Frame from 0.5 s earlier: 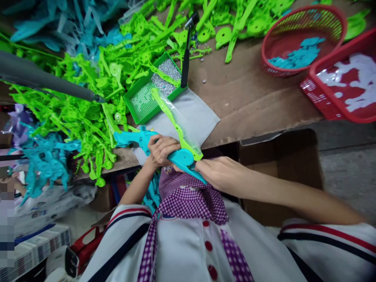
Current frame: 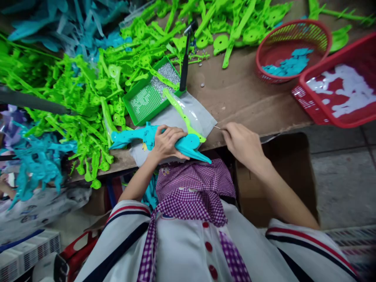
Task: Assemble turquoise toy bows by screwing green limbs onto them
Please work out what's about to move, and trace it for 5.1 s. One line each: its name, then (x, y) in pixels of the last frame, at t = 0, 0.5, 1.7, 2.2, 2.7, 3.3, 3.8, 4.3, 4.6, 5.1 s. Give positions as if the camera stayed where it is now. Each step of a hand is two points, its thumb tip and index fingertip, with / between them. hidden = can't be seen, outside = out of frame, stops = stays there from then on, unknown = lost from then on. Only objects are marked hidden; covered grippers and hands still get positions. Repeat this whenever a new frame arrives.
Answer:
grey electric screwdriver: (29, 100) (29, 100) (29, 100) (44, 87) (63, 69) (148, 45) (219, 113) (224, 117) (220, 125) (173, 90)
turquoise toy bow with green limbs: (149, 136) (155, 131) (149, 134) (149, 134) (149, 134) (161, 129) (163, 126) (163, 126) (163, 127) (162, 130)
small hand screwdriver: (221, 128) (233, 111) stops
left hand: (190, 156)/(185, 135) (198, 148)/(192, 125) (38, 105)/(0, 115) unknown
right hand: (222, 132)/(219, 132) (206, 103)/(202, 104) (151, 193)/(128, 196) (164, 165)/(156, 162) (125, 129)/(115, 87) (132, 104)/(144, 100) (198, 141)/(191, 124) (207, 148)/(193, 126) (202, 152)/(192, 132) unknown

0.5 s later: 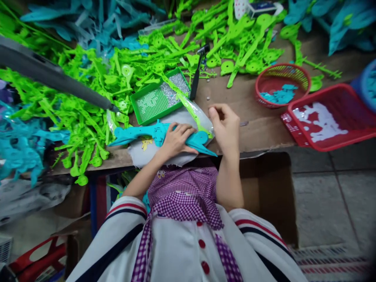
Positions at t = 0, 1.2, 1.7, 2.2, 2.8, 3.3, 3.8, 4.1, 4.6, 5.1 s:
grey electric screwdriver: (53, 76) (53, 76) (68, 70) (86, 63) (180, 62) (231, 125) (234, 129) (229, 135) (191, 100) (161, 73)
turquoise toy bow with green limbs: (159, 133) (155, 135) (155, 135) (155, 135) (164, 132) (166, 130) (166, 130) (166, 131) (165, 134) (167, 131)
left hand: (199, 154)/(195, 133) (50, 91)/(6, 93) unknown
right hand: (214, 115)/(209, 116) (159, 190)/(136, 191) (168, 166)/(160, 162) (145, 127)/(148, 89) (157, 106)/(166, 104) (209, 147)/(200, 131) (215, 153)/(199, 134) (209, 157)/(198, 139) unknown

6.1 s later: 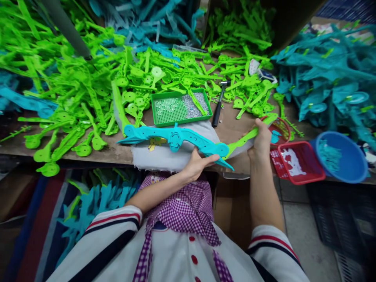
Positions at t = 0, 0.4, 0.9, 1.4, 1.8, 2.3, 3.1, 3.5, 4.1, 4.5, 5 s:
turquoise toy bow with green limbs: (175, 138) (177, 133) (181, 136) (176, 137) (174, 142) (171, 149) (171, 142) (170, 142) (175, 139) (180, 136) (184, 138)
left hand: (220, 156)/(209, 145) (221, 154)/(209, 143) (130, 159)/(124, 152) (125, 138)/(124, 133) (113, 145)/(115, 142) (104, 149)/(110, 139) (101, 155)/(113, 151) (99, 151)/(113, 149) (121, 174)/(131, 181) (126, 167)/(132, 177) (126, 167)/(128, 166)
right hand: (257, 120)/(253, 127) (267, 132)/(257, 139) (250, 134)/(252, 135) (191, 156)/(192, 148) (136, 140)/(137, 141) (135, 164)/(140, 171) (137, 154)/(142, 168) (136, 154)/(145, 165) (140, 153)/(149, 163) (140, 151)/(145, 162) (236, 154)/(238, 147)

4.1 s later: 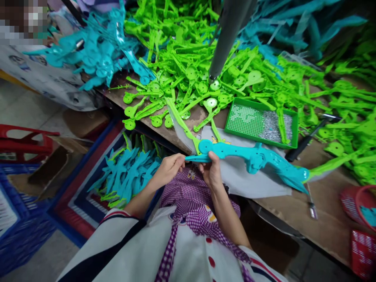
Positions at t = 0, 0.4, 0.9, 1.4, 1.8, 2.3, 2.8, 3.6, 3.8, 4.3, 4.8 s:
turquoise toy bow with green limbs: (257, 157) (257, 155) (245, 153) (248, 152) (248, 155) (247, 155) (245, 155) (252, 161) (246, 158) (245, 159) (236, 157)
left hand: (183, 158)/(184, 167) (186, 154)/(184, 163) (183, 152)/(181, 151) (186, 154)/(182, 151) (185, 154)/(181, 151) (185, 152)/(179, 149) (180, 147)/(171, 144) (223, 156)/(223, 146) (244, 159)/(247, 151) (243, 161)/(245, 153) (224, 157)/(239, 151)
right hand: (209, 150)/(207, 161) (208, 147)/(203, 157) (300, 203)/(305, 196) (342, 168)/(338, 168) (333, 167)/(329, 169) (338, 171)/(333, 171) (368, 185)/(355, 177) (371, 197)/(359, 198) (368, 197)/(348, 194) (316, 194)/(310, 176) (300, 190)/(301, 186)

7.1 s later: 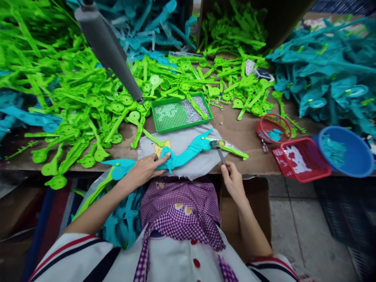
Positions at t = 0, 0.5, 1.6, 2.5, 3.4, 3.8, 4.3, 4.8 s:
turquoise toy bow with green limbs: (169, 159) (168, 159) (168, 159) (183, 150) (188, 149) (185, 152) (187, 152) (177, 155)
small black-handled hammer: (223, 159) (230, 159) (221, 163) (249, 158) (175, 163) (172, 160) (151, 173) (196, 140)
left hand: (163, 169)/(168, 155) (164, 170)/(169, 154) (162, 170)/(169, 155) (182, 163)/(185, 147) (123, 184)/(126, 189) (122, 184)/(126, 187) (123, 183)/(127, 186) (106, 185)/(104, 183)
right hand: (222, 166)/(222, 165) (227, 164)/(225, 166) (220, 168)/(224, 175) (243, 163)/(242, 172) (170, 167)/(178, 171) (166, 166)/(174, 168) (151, 179)/(159, 177) (193, 150)/(192, 144)

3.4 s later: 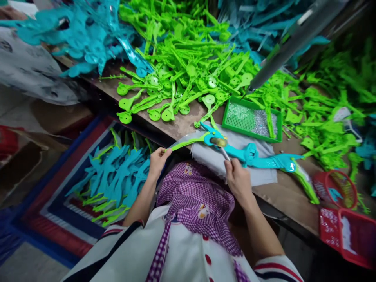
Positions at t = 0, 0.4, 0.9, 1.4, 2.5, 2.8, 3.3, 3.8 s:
turquoise toy bow with green limbs: (251, 154) (249, 156) (250, 156) (253, 154) (268, 144) (259, 141) (253, 139) (256, 138)
small black-handled hammer: (227, 158) (227, 154) (196, 155) (290, 152) (262, 170) stops
left hand: (172, 149)/(169, 154) (172, 148)/(169, 153) (172, 148)/(170, 153) (174, 142)/(170, 139) (173, 124)/(157, 110) (238, 142)/(231, 132) (233, 129)/(216, 135) (216, 126)/(216, 119)
right hand: (224, 160)/(224, 167) (220, 157)/(222, 163) (196, 159)/(201, 162) (286, 160)/(275, 154) (264, 151)/(268, 139) (264, 146)/(265, 137) (299, 165)/(300, 153) (298, 157)/(292, 148)

